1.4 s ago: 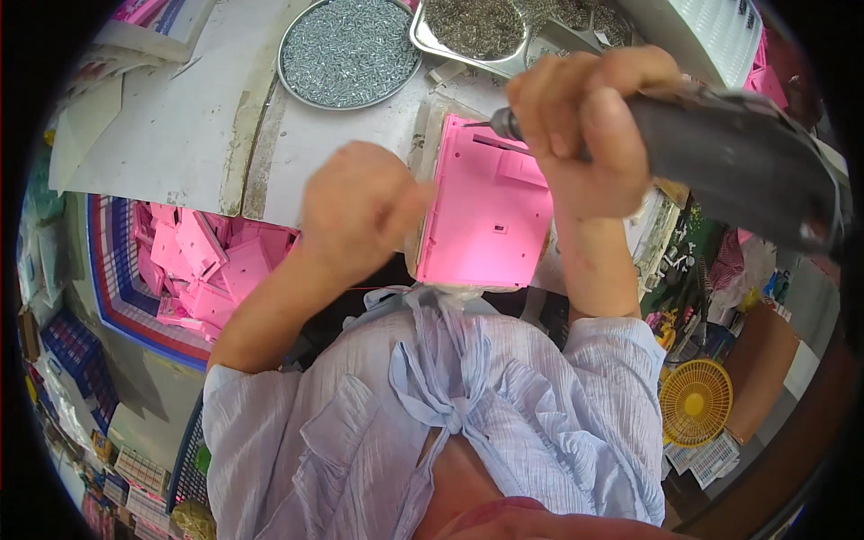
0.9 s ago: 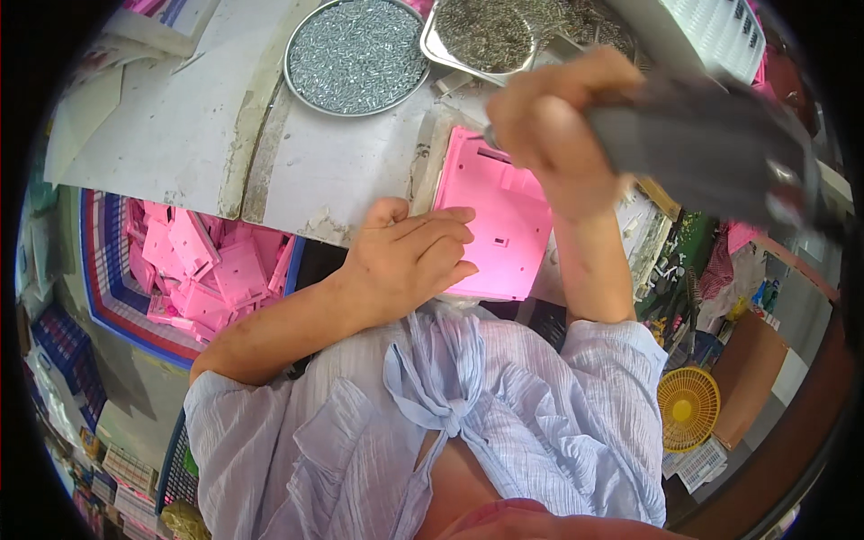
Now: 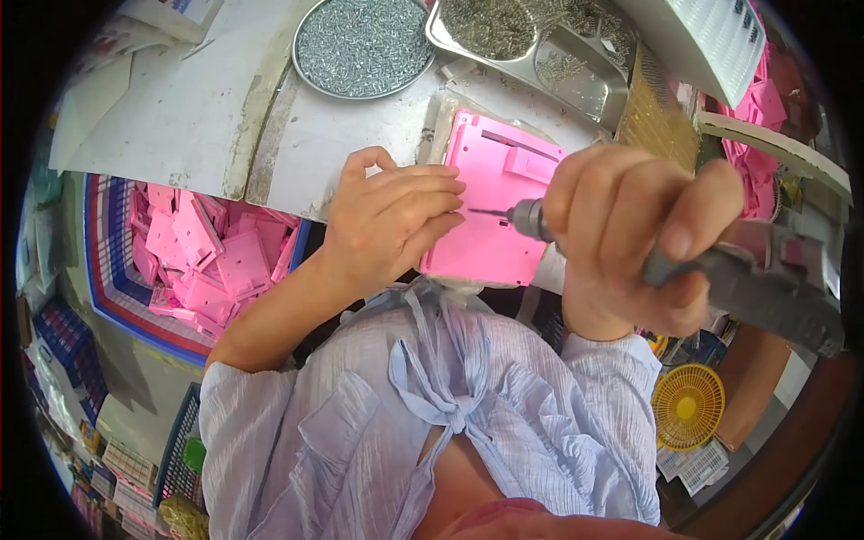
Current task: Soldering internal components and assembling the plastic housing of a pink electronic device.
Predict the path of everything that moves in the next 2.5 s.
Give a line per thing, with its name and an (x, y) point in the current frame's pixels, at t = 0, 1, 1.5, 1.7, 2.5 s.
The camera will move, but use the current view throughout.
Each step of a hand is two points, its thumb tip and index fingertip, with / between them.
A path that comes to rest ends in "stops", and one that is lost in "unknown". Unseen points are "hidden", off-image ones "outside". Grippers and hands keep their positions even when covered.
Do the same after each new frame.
dark gray electric screwdriver: (695, 263) (625, 310) (616, 336) (612, 350) (598, 366)
left hand: (450, 218)/(452, 204) (367, 54)/(363, 43) (429, 235)/(430, 225) (435, 242)/(434, 235) (414, 245)/(456, 222)
right hand: (694, 311)/(674, 225) (482, 297)/(515, 260) (561, 357)/(559, 275) (574, 372)/(570, 291) (503, 364)/(528, 333)

